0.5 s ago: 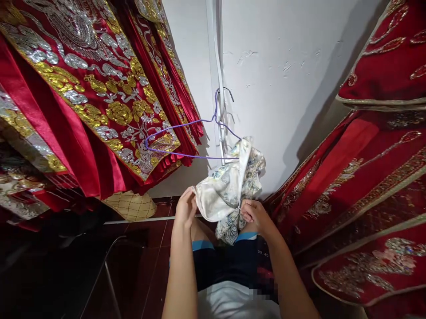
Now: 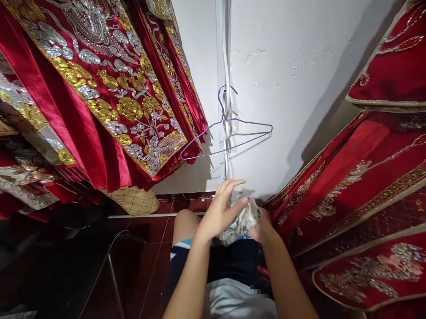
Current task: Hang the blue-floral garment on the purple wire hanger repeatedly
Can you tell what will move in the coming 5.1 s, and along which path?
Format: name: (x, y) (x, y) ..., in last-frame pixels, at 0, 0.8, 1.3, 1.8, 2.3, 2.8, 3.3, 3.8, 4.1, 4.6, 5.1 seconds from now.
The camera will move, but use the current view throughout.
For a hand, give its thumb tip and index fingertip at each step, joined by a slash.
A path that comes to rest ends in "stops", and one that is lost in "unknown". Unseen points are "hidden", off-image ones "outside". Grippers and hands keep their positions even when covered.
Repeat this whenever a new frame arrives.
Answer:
blue-floral garment: (242, 222) (219, 192) (230, 192) (234, 190) (244, 175) (238, 177) (190, 231) (178, 238) (227, 178) (228, 183) (228, 180)
purple wire hanger: (226, 136) (226, 136) (226, 136) (235, 138) (226, 127) (228, 128) (165, 157) (172, 194) (234, 119) (228, 136) (228, 136)
left hand: (247, 200)/(252, 189) (190, 191)/(182, 196) (190, 170)/(193, 179) (199, 141)/(202, 139) (182, 140)/(182, 147) (193, 147)/(199, 142) (171, 131)/(186, 147) (202, 148)/(217, 162) (185, 174)/(200, 165) (210, 201)/(203, 192) (228, 210)/(221, 198)
right hand: (243, 197)/(236, 205) (235, 153)/(231, 146) (248, 160)/(251, 165) (270, 153)/(280, 125) unknown

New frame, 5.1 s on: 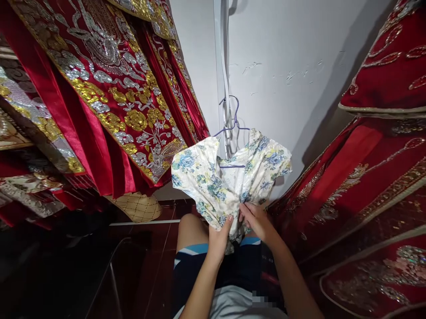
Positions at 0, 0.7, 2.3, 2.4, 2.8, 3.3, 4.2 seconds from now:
blue-floral garment: (230, 184) (225, 184) (225, 180) (233, 177) (246, 186) (241, 224) (224, 190)
left hand: (231, 215)/(224, 203) (235, 219)/(236, 217) (169, 163)/(178, 167) (182, 175)/(186, 178) (219, 191)/(217, 199) (244, 199)/(248, 204) (194, 196)/(190, 197)
right hand: (244, 204)/(244, 217) (239, 217)/(237, 224) (234, 190)/(231, 196) (240, 193)/(238, 200) (258, 198)/(261, 210) (252, 197)/(237, 202) (236, 156)/(239, 149)

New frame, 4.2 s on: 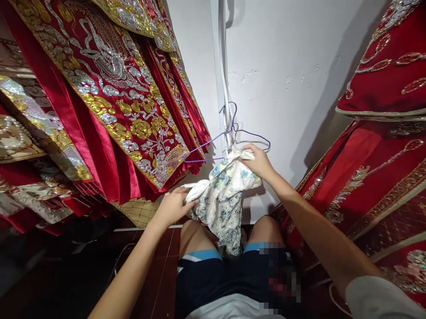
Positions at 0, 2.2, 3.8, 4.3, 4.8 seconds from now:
blue-floral garment: (226, 193) (238, 180) hidden hidden (223, 192)
left hand: (197, 200)/(192, 201) (177, 154)/(194, 147) unknown
right hand: (238, 159)/(240, 152) (309, 145)/(298, 145) (221, 282)/(211, 266) (227, 256)/(218, 261) (247, 201)/(248, 200)

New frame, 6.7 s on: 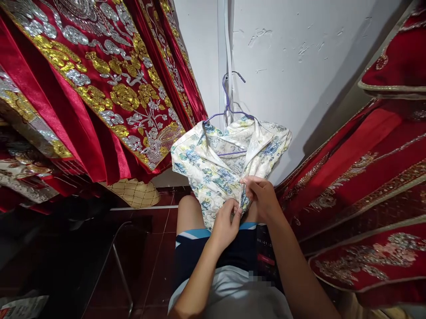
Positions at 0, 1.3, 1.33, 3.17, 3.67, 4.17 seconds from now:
blue-floral garment: (228, 168) (226, 165) (226, 166) (236, 181) (249, 202) (239, 199)
right hand: (244, 178)/(242, 184) (241, 122)/(236, 130) (240, 122)/(236, 130) (242, 197)/(244, 203) (258, 194)/(240, 200) (259, 190)/(253, 181)

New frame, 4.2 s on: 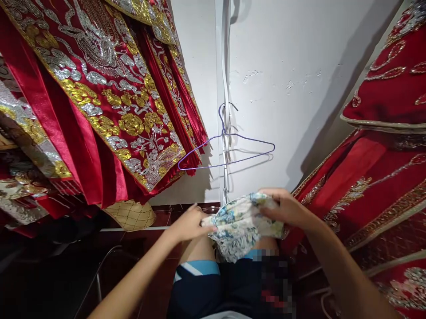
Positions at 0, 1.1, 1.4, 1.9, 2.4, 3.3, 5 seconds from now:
blue-floral garment: (238, 224) (239, 204) (232, 207) (227, 206) (232, 204) (240, 197) (239, 188)
purple wire hanger: (226, 149) (226, 149) (226, 149) (226, 149) (243, 152) (241, 145) (230, 137)
right hand: (259, 214)/(252, 205) (264, 167)/(273, 171) (263, 167)/(272, 171) (257, 170)/(266, 174) (254, 174)/(263, 179) (277, 153)/(285, 137) (318, 133)/(291, 148)

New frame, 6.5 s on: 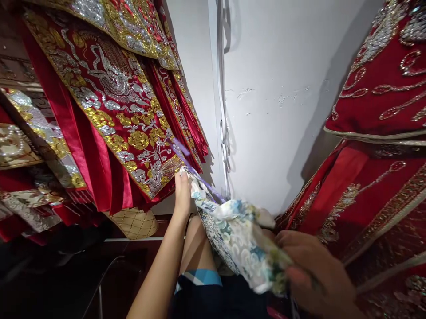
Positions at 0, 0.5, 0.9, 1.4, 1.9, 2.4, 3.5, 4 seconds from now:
blue-floral garment: (236, 235) (205, 232) (193, 250) (233, 203) (230, 203) (225, 196) (232, 198) (232, 197)
purple wire hanger: (198, 177) (193, 201) (186, 219) (242, 163) (228, 161) stops
left hand: (184, 171)/(191, 172) (191, 186)/(195, 170) (184, 202)/(193, 190) (173, 174)/(196, 178) (200, 207)/(200, 204) (204, 217)/(203, 211) (235, 229)/(237, 231) (220, 155)/(222, 159)
right hand: (285, 271)/(276, 274) (183, 318)/(199, 318) (253, 194)/(250, 191) (306, 168)/(301, 170) unknown

